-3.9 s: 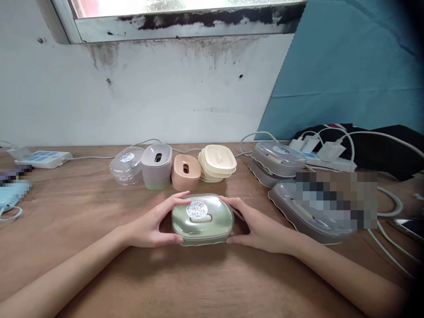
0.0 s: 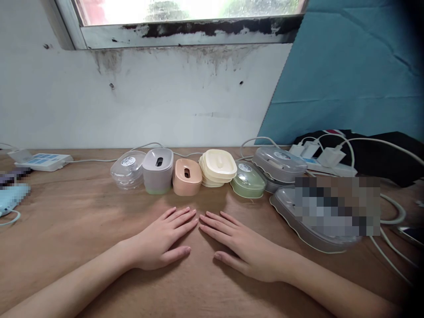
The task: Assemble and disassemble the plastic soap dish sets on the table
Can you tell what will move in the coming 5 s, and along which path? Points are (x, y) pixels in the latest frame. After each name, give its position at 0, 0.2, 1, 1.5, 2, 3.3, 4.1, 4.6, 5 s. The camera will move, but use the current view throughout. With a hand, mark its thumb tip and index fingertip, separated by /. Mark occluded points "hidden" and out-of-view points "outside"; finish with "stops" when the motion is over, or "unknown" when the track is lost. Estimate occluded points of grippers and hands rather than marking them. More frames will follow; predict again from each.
cream soap dish base: (219, 163) (219, 163) (219, 163) (219, 163) (217, 161) (201, 230) stops

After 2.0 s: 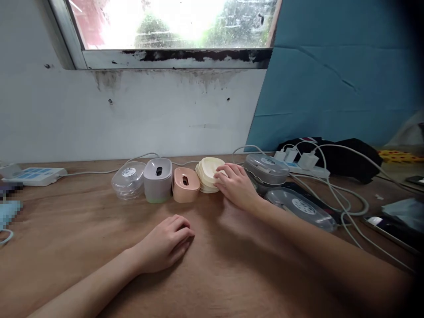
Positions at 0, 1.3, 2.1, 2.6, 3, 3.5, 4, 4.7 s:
cream soap dish base: (213, 169) (204, 234) (204, 231) (204, 231) (203, 231) (203, 231) (215, 241) (211, 244)
pink slotted soap tray: (186, 180) (186, 180) (187, 179) (187, 179) (187, 182) (171, 189) (203, 220) (204, 223)
left hand: (189, 241)/(197, 240) (193, 262)/(194, 213) (191, 200)/(192, 190) (193, 199)/(192, 191) (189, 205)/(192, 188) (171, 215)/(175, 200) (182, 250)/(204, 230) (187, 248)/(203, 226)
right hand: (216, 180)/(214, 179) (229, 249)/(215, 212) (229, 249)/(216, 209) (227, 249)/(215, 209) (227, 250)/(214, 213) (227, 248)/(215, 212) (227, 247)/(219, 200) (231, 247)/(218, 206)

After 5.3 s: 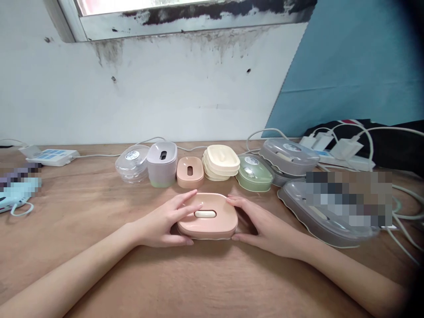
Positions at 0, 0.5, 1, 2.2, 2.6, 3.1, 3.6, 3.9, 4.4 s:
clear lid with round sticker: (132, 159) (132, 159) (134, 160) (183, 185) (201, 208) (202, 210) (201, 212) stops
left hand: (189, 241)/(205, 207) (133, 165)/(113, 143) (140, 169)/(125, 154) (178, 215)/(171, 181) (186, 239)/(192, 197) (184, 235)/(195, 198) (184, 244)/(198, 205) (184, 249)/(199, 207) (186, 237)/(200, 205)
right hand: (234, 236)/(225, 203) (234, 235)/(225, 203) (234, 235)/(225, 203) (234, 232)/(224, 197) (233, 229)/(225, 189) (233, 229)/(223, 200) (233, 232)/(220, 207) (236, 231)/(221, 215) (220, 246)/(213, 203)

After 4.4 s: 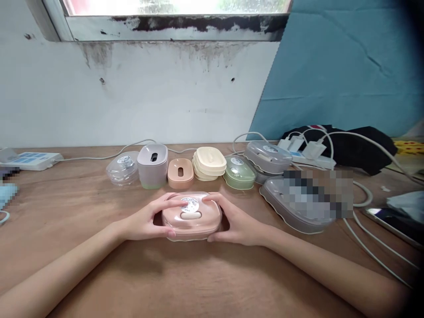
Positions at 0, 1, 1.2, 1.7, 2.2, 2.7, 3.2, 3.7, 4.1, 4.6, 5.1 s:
pink slotted soap tray: (192, 218) (242, 156) (240, 160) stops
clear lid with round sticker: (191, 211) (244, 151) (241, 153) stops
cream soap dish base: (210, 159) (210, 159) (210, 159) (210, 159) (210, 159) (210, 159) (210, 159) (210, 159) (210, 159) (192, 172) (200, 218)
right hand: (210, 241)/(203, 201) (233, 165)/(255, 152) (235, 167)/(255, 154) (201, 239)/(189, 210) (202, 235)/(189, 210) (203, 235)/(189, 210) (202, 235)/(189, 210) (204, 236)/(190, 213) (209, 187)/(205, 176) (206, 189)/(202, 186) (224, 241)/(211, 198)

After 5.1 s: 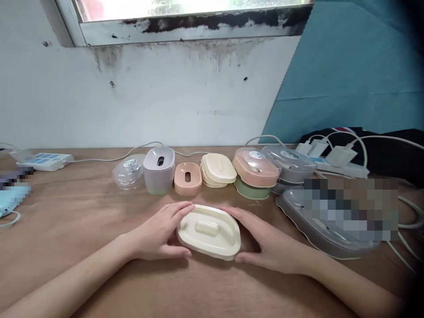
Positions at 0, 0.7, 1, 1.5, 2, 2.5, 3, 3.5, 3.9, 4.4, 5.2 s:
cream soap dish base: (208, 231) (205, 230) (205, 228) (208, 223) (209, 227) (207, 225) (214, 238) (208, 240) (207, 241) (207, 242) (212, 249)
pink slotted soap tray: (187, 178) (187, 178) (187, 178) (188, 178) (195, 189) (187, 193) (205, 217) (206, 217) (205, 218) (203, 219) (206, 221)
left hand: (189, 257)/(198, 208) (189, 256)/(196, 208) (188, 198)/(192, 183) (196, 197)/(193, 187) (189, 213)/(192, 188) (177, 221)/(187, 207) (186, 236)/(202, 223) (187, 240)/(201, 227) (191, 244)/(198, 218) (191, 248)/(197, 224) (190, 250)/(200, 224)
right hand: (236, 260)/(221, 208) (233, 249)/(218, 213) (233, 248)/(218, 213) (238, 254)/(222, 213) (237, 254)/(221, 210) (234, 240)/(224, 201) (233, 237)/(228, 194) (233, 243)/(222, 199) (230, 241)/(222, 199) (231, 235)/(224, 197) (231, 247)/(222, 201)

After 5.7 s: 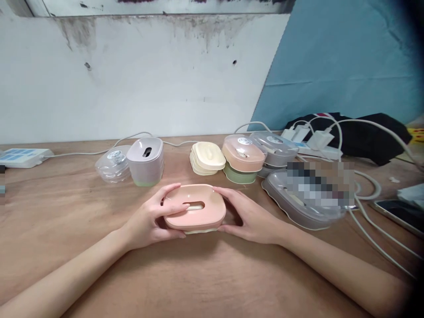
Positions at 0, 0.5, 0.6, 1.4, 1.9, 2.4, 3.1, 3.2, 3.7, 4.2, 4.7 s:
pink slotted soap tray: (194, 207) (194, 208) (195, 209) (195, 209) (194, 208) (191, 216) (192, 219) (192, 220) (191, 221) (187, 222) (189, 219)
clear lid with round sticker: (113, 162) (113, 162) (113, 162) (118, 161) (158, 180) (189, 208) (191, 209) (191, 211) (191, 214) (186, 215) (189, 212)
left hand: (182, 235)/(190, 209) (184, 239)/(192, 202) (185, 238)/(190, 195) (127, 166)/(107, 154) (156, 212)/(138, 160) (174, 235)/(187, 195) (169, 232)/(191, 198) (169, 236)/(191, 199) (184, 247)/(194, 204) (180, 248)/(189, 206) (182, 248)/(190, 202)
right hand: (218, 227)/(210, 188) (218, 230)/(210, 192) (219, 230)/(210, 192) (219, 228)/(211, 192) (213, 230)/(208, 190) (214, 234)/(210, 181) (216, 237)/(205, 186) (217, 237)/(203, 192) (216, 235)/(204, 190) (210, 237)/(197, 193) (207, 236)/(195, 193)

